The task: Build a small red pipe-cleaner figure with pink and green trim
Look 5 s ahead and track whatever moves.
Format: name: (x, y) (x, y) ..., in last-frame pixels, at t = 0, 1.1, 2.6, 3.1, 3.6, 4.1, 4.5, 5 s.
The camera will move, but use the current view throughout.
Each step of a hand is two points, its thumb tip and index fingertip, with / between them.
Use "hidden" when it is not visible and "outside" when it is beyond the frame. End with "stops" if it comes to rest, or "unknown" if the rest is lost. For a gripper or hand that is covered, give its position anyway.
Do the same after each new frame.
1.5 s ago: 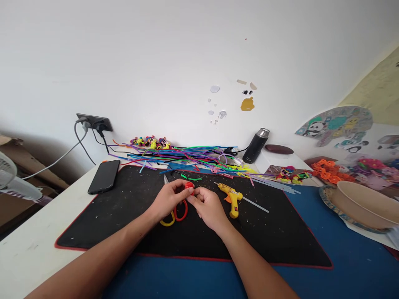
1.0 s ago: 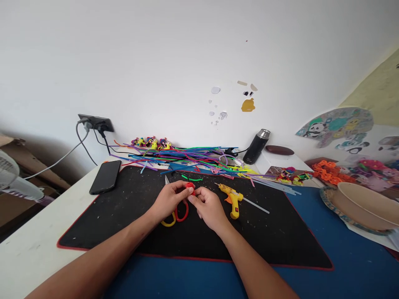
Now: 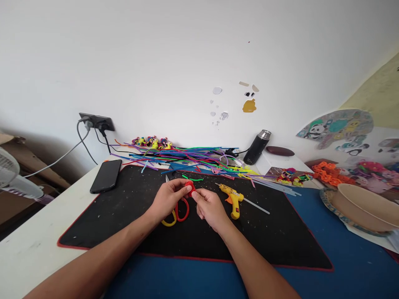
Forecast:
left hand: (194, 187)/(193, 186) (196, 188)/(195, 188) (194, 186)/(195, 181) (194, 186)/(195, 181) (195, 186)/(197, 180) (194, 187)/(197, 181) (193, 185)/(197, 180) (194, 185)/(197, 177)
right hand: (192, 190)/(188, 197) (192, 189)/(190, 200) (190, 190)/(192, 203) (190, 190)/(191, 203) (190, 190)/(194, 205) (190, 191)/(188, 202) (190, 192)/(188, 201) (192, 189)/(192, 200)

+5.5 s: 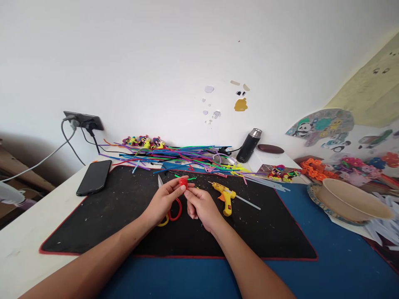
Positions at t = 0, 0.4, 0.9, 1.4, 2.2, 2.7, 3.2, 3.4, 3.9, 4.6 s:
pink pipe cleaner with coiled end: (209, 169) (209, 169) (209, 169) (209, 169) (209, 169) (209, 169) (208, 169) (207, 168) (202, 168) (183, 180)
left hand: (187, 185)/(190, 177) (185, 183)/(188, 176) (182, 180)/(184, 175) (189, 188)/(187, 175) (188, 188)/(188, 176) (184, 184)/(185, 179) (183, 183)/(186, 181) stops
right hand: (183, 189)/(178, 196) (181, 192)/(175, 196) (188, 187)/(182, 190) (194, 182)/(188, 185) (189, 182)/(185, 186) (210, 162)/(209, 166) (209, 173)/(210, 172) (210, 170)/(210, 172) (202, 167)/(201, 171) (184, 175)/(186, 181)

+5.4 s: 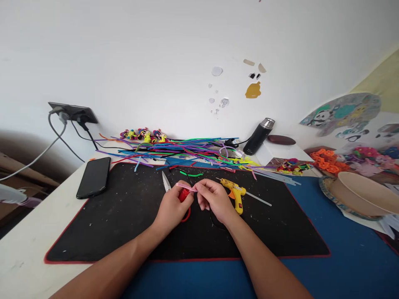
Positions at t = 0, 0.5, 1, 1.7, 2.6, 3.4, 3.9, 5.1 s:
red pipe-cleaner figure with green trim: (183, 195) (186, 199) (177, 188) (181, 190) stops
left hand: (192, 192)/(192, 193) (191, 194)/(191, 193) (187, 185)/(185, 178) (198, 189)/(191, 193) (195, 186)/(187, 190) (197, 188)/(189, 192) (195, 186)/(189, 191) (199, 193)/(191, 193)
right hand: (196, 184)/(194, 191) (200, 179)/(199, 196) (196, 186)/(196, 193) (193, 190)/(195, 196) (192, 191)/(193, 197) (195, 186)/(195, 192) (193, 187)/(193, 194) (195, 190)/(196, 197)

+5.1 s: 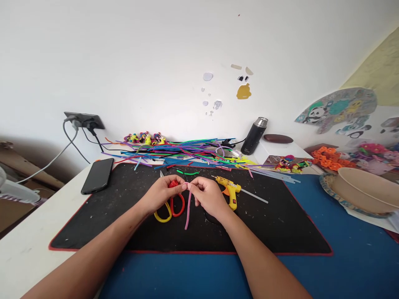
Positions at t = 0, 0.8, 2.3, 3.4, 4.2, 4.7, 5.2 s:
red pipe-cleaner figure with green trim: (173, 185) (173, 183) (174, 188) (173, 185) (181, 181) (185, 182) (184, 182)
pink pipe cleaner with coiled end: (189, 186) (189, 186) (188, 187) (187, 183) (195, 175) stops
left hand: (190, 186)/(185, 188) (189, 182)/(181, 185) (191, 190)/(186, 192) (189, 183)/(182, 187) (188, 185)/(188, 171) (191, 191)/(190, 173) (192, 191)/(190, 175)
right hand: (188, 184)/(189, 191) (187, 183)/(189, 191) (189, 184)/(189, 190) (187, 182)/(188, 188) (194, 174)/(197, 182) stops

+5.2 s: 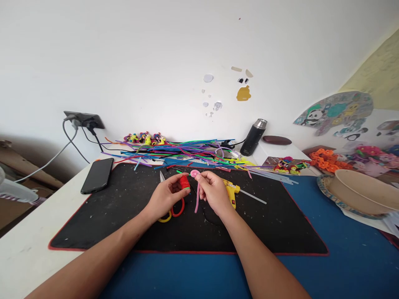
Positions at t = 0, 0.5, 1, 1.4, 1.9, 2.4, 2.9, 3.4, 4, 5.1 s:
right hand: (195, 174)/(197, 181) (195, 173)/(197, 180) (194, 175)/(190, 176) (187, 182)/(185, 185) (184, 186)/(183, 189) (184, 187)/(184, 191) (185, 186)/(183, 187) (195, 175)/(191, 176) stops

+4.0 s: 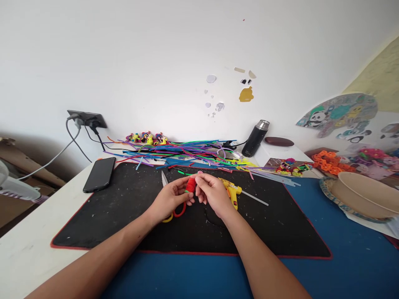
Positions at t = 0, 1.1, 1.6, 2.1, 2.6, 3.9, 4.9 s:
left hand: (196, 195)/(198, 178) (196, 192)/(190, 179) (195, 190)/(189, 178) (195, 191)/(190, 178) (194, 190)/(188, 177) (193, 188)/(186, 176) (194, 195)/(194, 179)
right hand: (195, 176)/(190, 178) (196, 176)/(190, 177) (195, 176)/(188, 181) (192, 179)/(185, 182) (194, 177)/(188, 181) (192, 178)/(189, 182) (187, 184)/(189, 190)

